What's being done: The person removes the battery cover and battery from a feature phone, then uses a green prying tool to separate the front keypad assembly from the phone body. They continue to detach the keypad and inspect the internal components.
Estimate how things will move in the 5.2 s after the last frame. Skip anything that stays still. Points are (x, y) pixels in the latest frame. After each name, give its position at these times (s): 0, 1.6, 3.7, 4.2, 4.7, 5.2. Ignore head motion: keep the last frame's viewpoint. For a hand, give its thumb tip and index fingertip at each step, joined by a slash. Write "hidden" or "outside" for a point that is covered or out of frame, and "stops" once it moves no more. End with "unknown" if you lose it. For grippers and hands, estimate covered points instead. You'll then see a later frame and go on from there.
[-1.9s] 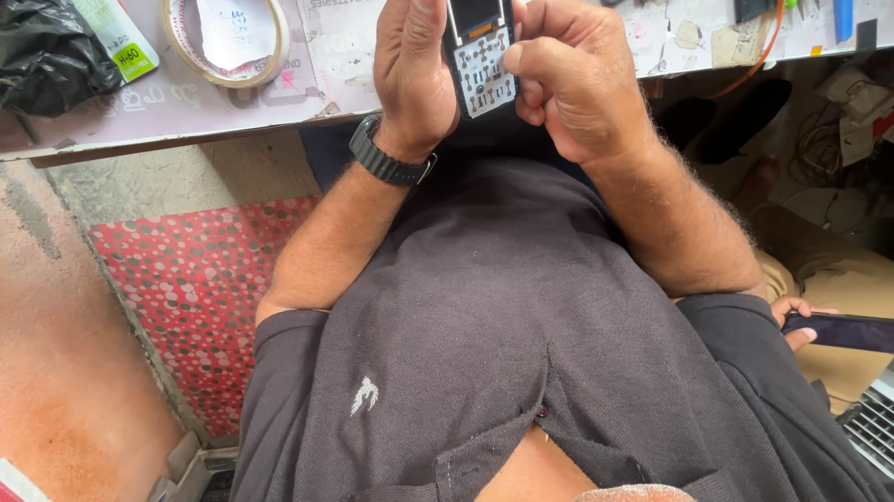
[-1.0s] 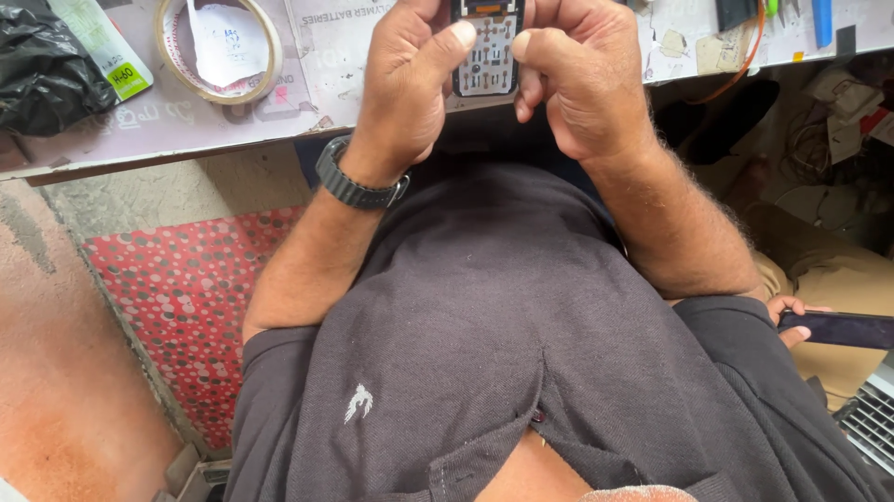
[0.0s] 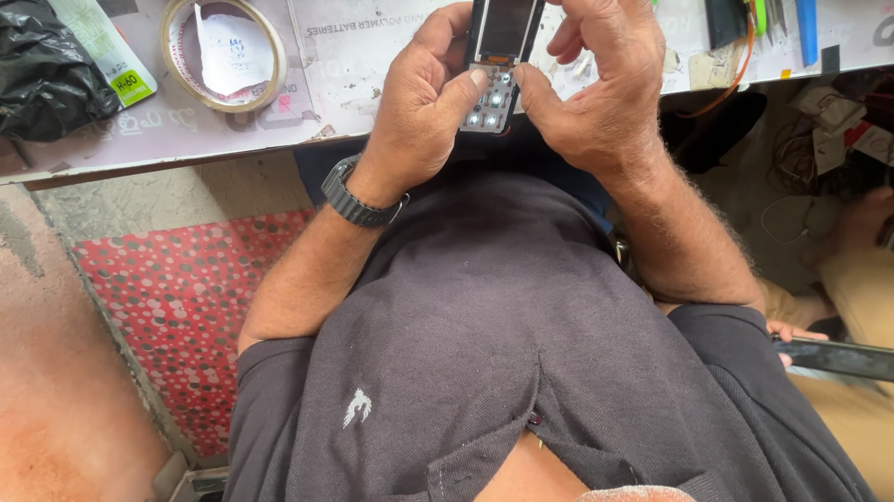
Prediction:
opened black feature phone with exposed white keypad board: (497, 59) (493, 62) (483, 28) (488, 34) stops
left hand: (479, 74)/(493, 12) (460, 69)/(488, 9) (460, 38)/(456, 15) (438, 34)/outside outside outside
right hand: (524, 66)/outside (523, 75)/(545, 16) unknown

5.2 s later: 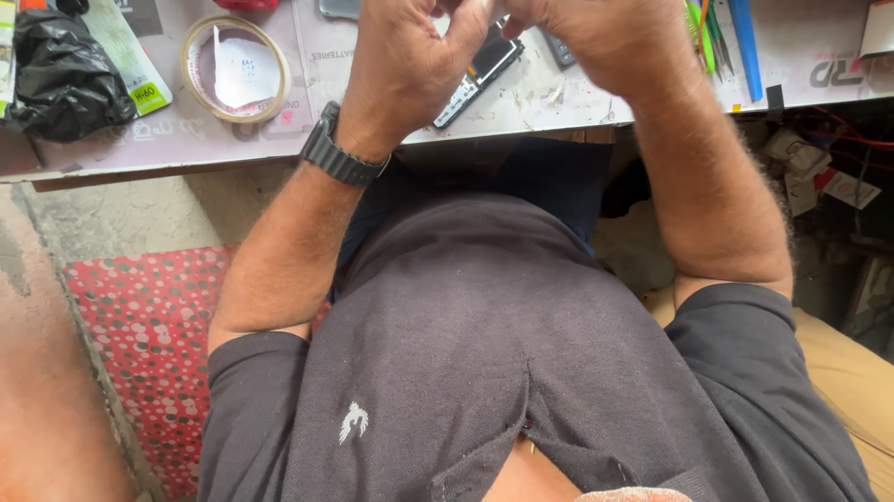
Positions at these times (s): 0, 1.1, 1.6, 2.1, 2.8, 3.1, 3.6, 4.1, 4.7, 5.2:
small white paper strip: hidden (513, 25) outside (513, 1) (526, 4) (533, 6) hidden hidden hidden hidden
left hand: (484, 0)/(479, 28) (487, 9)/(508, 16) (488, 6)/(501, 1) (483, 5)/(494, 14) outside outside (475, 50)/(481, 14) (465, 97)/(444, 40) (464, 101)/(456, 48) (479, 109)/(460, 59)
right hand: (519, 2)/(517, 5) (531, 33)/(523, 17) (512, 10)/outside (493, 20)/(492, 9) outside/(565, 2) outside/(541, 3) (554, 20)/(553, 28) (540, 66)/(544, 61) (541, 81)/(550, 71) (546, 76)/(554, 58)

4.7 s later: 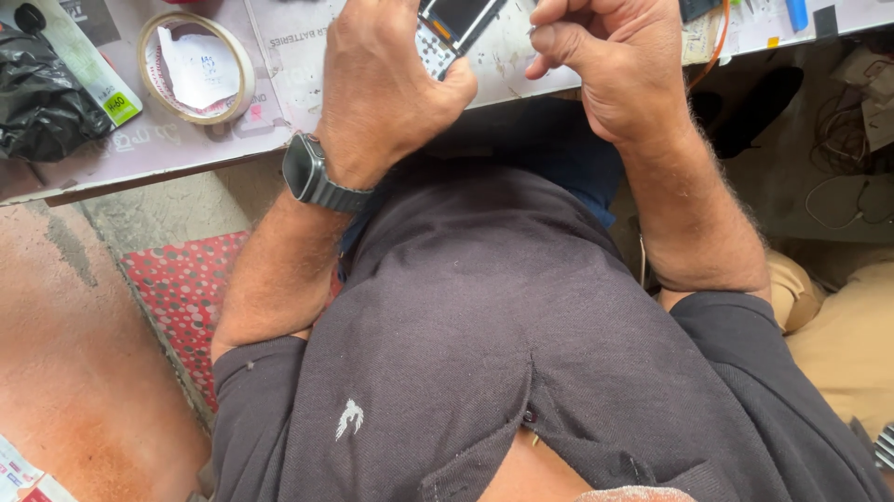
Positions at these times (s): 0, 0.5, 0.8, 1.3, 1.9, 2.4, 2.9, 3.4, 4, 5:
opened black feature phone with exposed white keypad board: (447, 28) (455, 42) (445, 36) (443, 36) (455, 50) stops
small white paper strip: hidden hidden hidden hidden (505, 48) hidden hidden hidden hidden (514, 67)
left hand: (452, 63)/(434, 3) (468, 69)/(441, 14) (454, 63)/(427, 18) (450, 61)/(413, 20) (507, 55)/(499, 50) (479, 68)/(482, 48) (458, 70)/(457, 79) (498, 99)/(467, 61) (500, 60)/(481, 35) (507, 88)/(490, 73)
right hand: (532, 29)/(542, 16) (535, 23)/(542, 1) (548, 15)/outside (540, 18)/(546, 3) (519, 45)/(518, 40) (501, 67)/(501, 51) (480, 92)/(479, 79) (487, 96)/(491, 97) (536, 102)/(538, 75) (527, 62)/(556, 48)

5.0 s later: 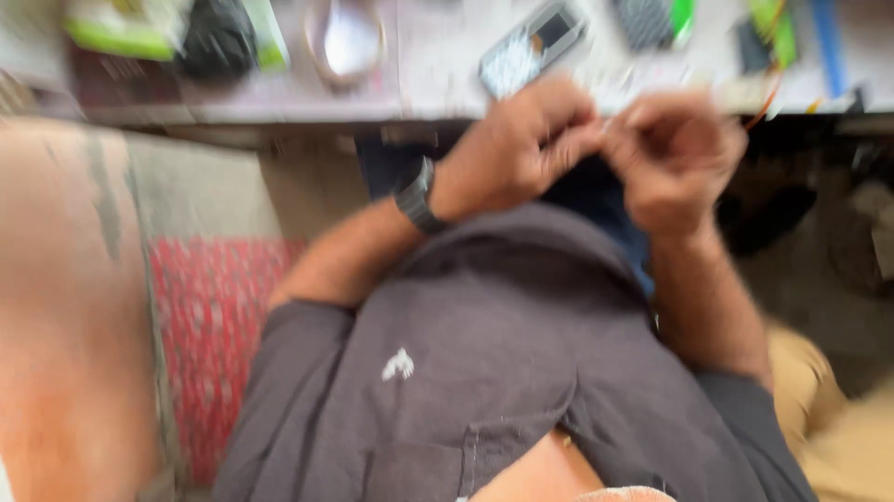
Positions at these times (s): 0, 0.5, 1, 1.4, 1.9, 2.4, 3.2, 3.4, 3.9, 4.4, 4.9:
opened black feature phone with exposed white keypad board: (532, 49) (532, 49) (532, 49) (570, 37) (599, 41) (586, 39) (557, 50) (553, 53) (552, 68) (575, 95) (584, 91)
small white paper strip: (605, 123) hidden hidden hidden hidden hidden hidden hidden hidden (603, 97) (593, 101)
left hand: (597, 136)/(585, 122) (563, 94)/(553, 68) unknown
right hand: (613, 124)/(644, 114) (738, 71)/(718, 77) unknown

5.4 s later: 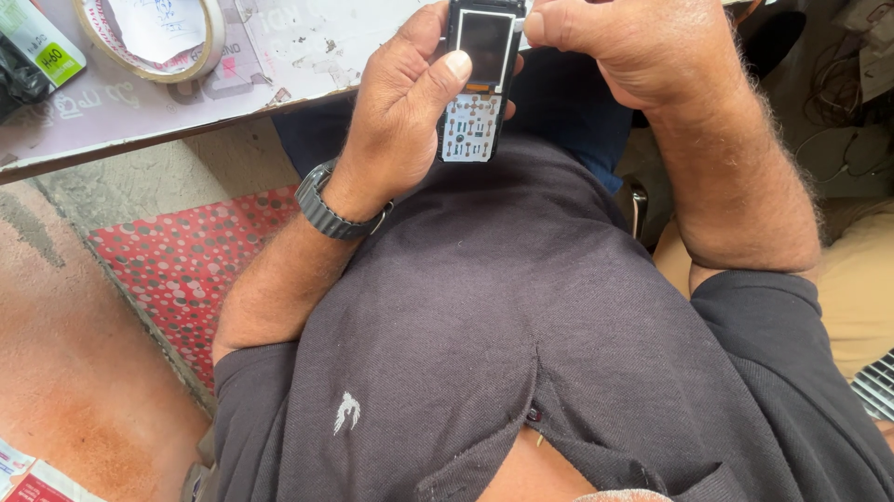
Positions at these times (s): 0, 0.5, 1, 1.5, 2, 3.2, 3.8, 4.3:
opened black feature phone with exposed white keypad board: (479, 84) (489, 85) (487, 84) (488, 85) (489, 83) (458, 56) (446, 35) (466, 47)
small white paper strip: (522, 25) (535, 31) (531, 30) (540, 36) (535, 41) hidden hidden hidden
left hand: (460, 58)/(489, 19) (472, 61)/(497, 16) (469, 57)/(497, 17) (470, 56)/(502, 12) (471, 52)/(503, 12) (429, 26)/(473, 39) (412, 27)/outside (437, 65)/outside
right hand: (528, 24)/(536, 16) (526, 30)/(530, 21) (547, 23)/(549, 20) (559, 19)/(557, 21) (549, 23)/(549, 25) (539, 60)/(533, 38) (492, 64)/(481, 62) (501, 73)/(493, 79)

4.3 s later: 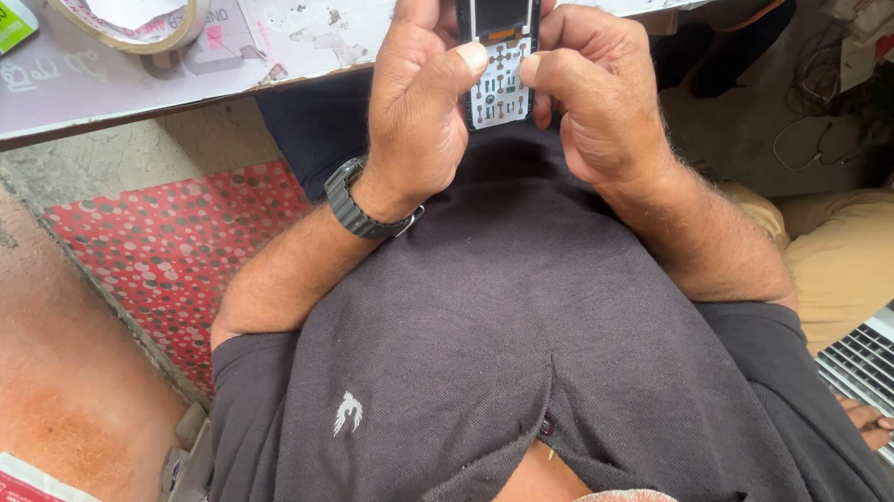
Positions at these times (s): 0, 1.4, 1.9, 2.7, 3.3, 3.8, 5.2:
opened black feature phone with exposed white keypad board: (500, 36) (506, 48) (504, 51) (503, 49) (505, 47) (504, 49) outside
left hand: (471, 56)/outside (478, 92)/outside (485, 77)/outside (480, 55)/outside (481, 52)/outside (481, 55)/outside outside
right hand: (534, 66)/(526, 73) (541, 80)/(525, 86) (540, 93)/(514, 75) (533, 89)/(511, 76) (534, 90)/(511, 74) (535, 92)/(512, 75) outside

